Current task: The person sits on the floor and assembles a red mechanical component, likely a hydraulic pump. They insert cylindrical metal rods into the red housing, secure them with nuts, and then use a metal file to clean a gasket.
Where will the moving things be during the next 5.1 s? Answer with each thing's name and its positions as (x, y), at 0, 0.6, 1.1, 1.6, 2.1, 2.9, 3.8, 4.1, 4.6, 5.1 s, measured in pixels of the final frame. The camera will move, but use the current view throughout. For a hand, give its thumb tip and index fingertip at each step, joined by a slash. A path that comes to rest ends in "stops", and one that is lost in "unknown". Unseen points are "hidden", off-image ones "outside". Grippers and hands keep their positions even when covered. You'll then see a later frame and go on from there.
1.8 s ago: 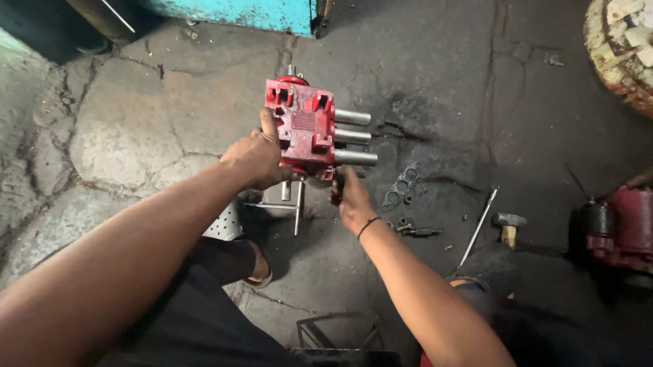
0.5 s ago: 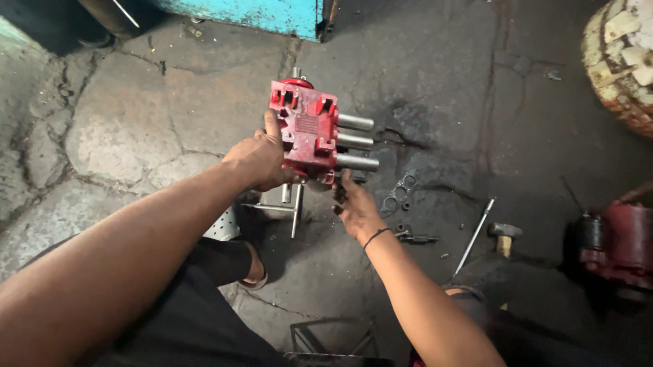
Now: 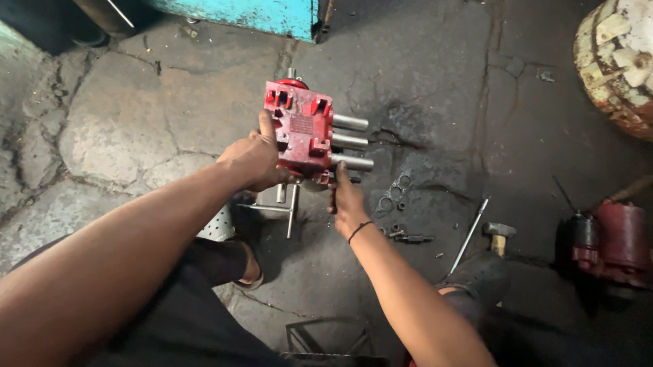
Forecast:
red pump housing with steel rods: (301, 131) (302, 130) (302, 130) (299, 130) (298, 130) (290, 139) (303, 122) (300, 133) (300, 135) (304, 143)
dark threaded metal stud: (353, 179) (353, 179) (351, 178) (350, 177) (350, 178) (333, 183) hidden hidden hidden hidden
left hand: (291, 177)/(259, 110) (293, 179)/(259, 108) (292, 178)/(257, 107) (294, 178)/(257, 108) (293, 178)/(256, 109) (274, 55)/(279, 89) (272, 65)/(275, 99) (281, 97)/(279, 128) (285, 89)/(264, 40) (320, 112)/(322, 94)
right hand: (342, 165)/(334, 186) (344, 164)/(330, 182) (340, 171)/(336, 185) (343, 172)/(337, 182) (337, 169)/(332, 180) (357, 138)/(339, 152) (411, 113)/(379, 116) (402, 116)/(378, 121) (390, 127)/(377, 125) (402, 146)/(389, 151)

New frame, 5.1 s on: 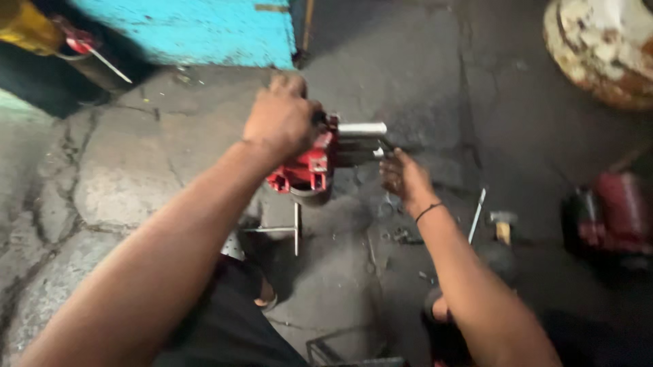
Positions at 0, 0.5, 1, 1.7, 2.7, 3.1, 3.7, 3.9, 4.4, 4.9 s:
red pump housing with steel rods: (309, 158) (314, 160) (326, 153) (335, 144) (323, 144) (317, 147) (326, 141) (328, 141) (325, 143) (310, 160)
dark threaded metal stud: (413, 241) (423, 241) (417, 236) (423, 219) (414, 208) (414, 217) (408, 209) (414, 206) (426, 197) (396, 78)
left hand: (320, 129)/(320, 112) (317, 133)/(314, 115) (324, 131)/(320, 119) (334, 139)/(328, 123) (334, 137)/(325, 120) (331, 139)/(321, 120) (334, 141)/(331, 114) (337, 140)/(335, 115) (334, 141)/(329, 110) (341, 122)/(343, 81)
right hand: (399, 152)/(388, 158) (434, 238)/(433, 241) (422, 246)/(422, 233) (414, 227)/(429, 220) (411, 221)/(418, 216) (411, 227)/(412, 219) (418, 188)/(399, 203) (402, 213)/(413, 208) (415, 196)/(420, 198) (385, 92)/(389, 93)

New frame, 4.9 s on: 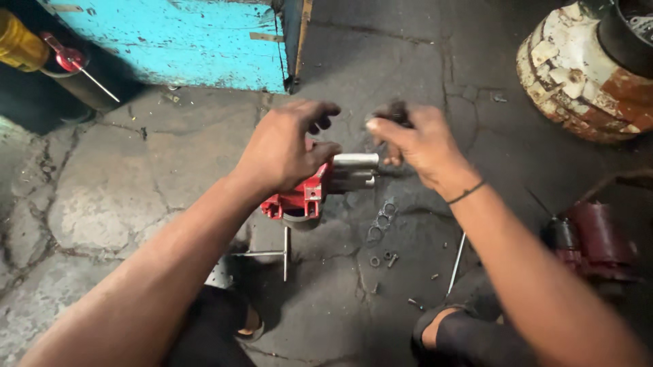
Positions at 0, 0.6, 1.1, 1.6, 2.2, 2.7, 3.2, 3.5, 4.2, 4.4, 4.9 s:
red pump housing with steel rods: (303, 186) (287, 183) (292, 189) stops
dark threaded metal stud: (393, 117) (388, 151) (387, 167) (369, 166) (340, 156) stops
left hand: (334, 150)/(335, 112) (299, 144)/(297, 124) (307, 160)/(306, 149) (298, 151)/(313, 129) (298, 154)/(314, 137) (299, 156)/(314, 135) (299, 160)/(313, 138) (299, 160)/(313, 140) (303, 160)/(298, 150) stops
right hand: (373, 122)/(376, 122) (378, 167)/(379, 161) (382, 179)/(382, 176) (367, 183)/(361, 164) (351, 166)/(333, 149) (346, 168)/(340, 153) (353, 170)/(337, 138) (349, 166)/(341, 140) (353, 167)/(348, 146) stops

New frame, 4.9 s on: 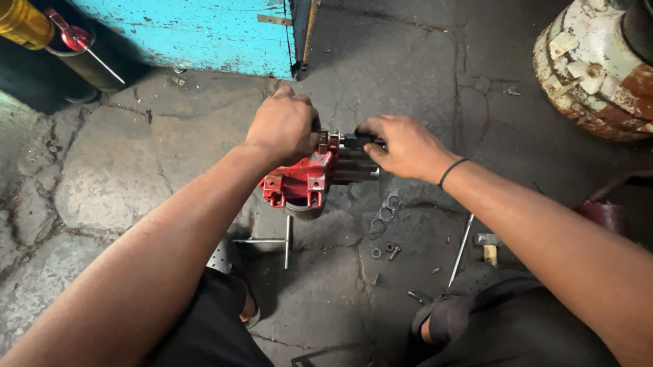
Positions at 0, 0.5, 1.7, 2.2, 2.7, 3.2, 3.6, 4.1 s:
dark threaded metal stud: (357, 141) (357, 141) (355, 139) (355, 139) (359, 143) (360, 144) (356, 143) (339, 138)
left hand: (316, 137)/(309, 130) (315, 137)/(314, 128) (320, 135)/(317, 127) (320, 137)/(317, 127) (322, 139)/(318, 130) (312, 167)/(309, 132) (319, 156)/(316, 138) (316, 152)/(313, 133)
right hand: (368, 149)/(363, 130) (366, 149)/(363, 129) (362, 148)/(366, 132) (362, 155)/(367, 135) (365, 153)/(370, 140) (363, 155)/(361, 136) (358, 147)/(356, 135) (343, 116)/(355, 120)

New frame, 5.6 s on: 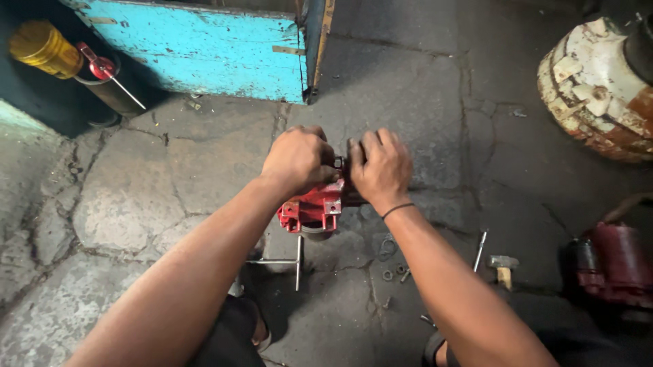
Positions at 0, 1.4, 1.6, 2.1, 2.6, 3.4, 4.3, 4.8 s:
dark threaded metal stud: (347, 163) (354, 162) (353, 165) (354, 162) (355, 165) (358, 165) (364, 163) (368, 166)
right hand: (354, 135)/(365, 143) (362, 121)/(371, 149) (359, 139)/(370, 149) (358, 136)/(371, 147) (365, 139)/(377, 153) (371, 132)/(373, 154) (373, 165)/(373, 161) (369, 170)/(368, 169)

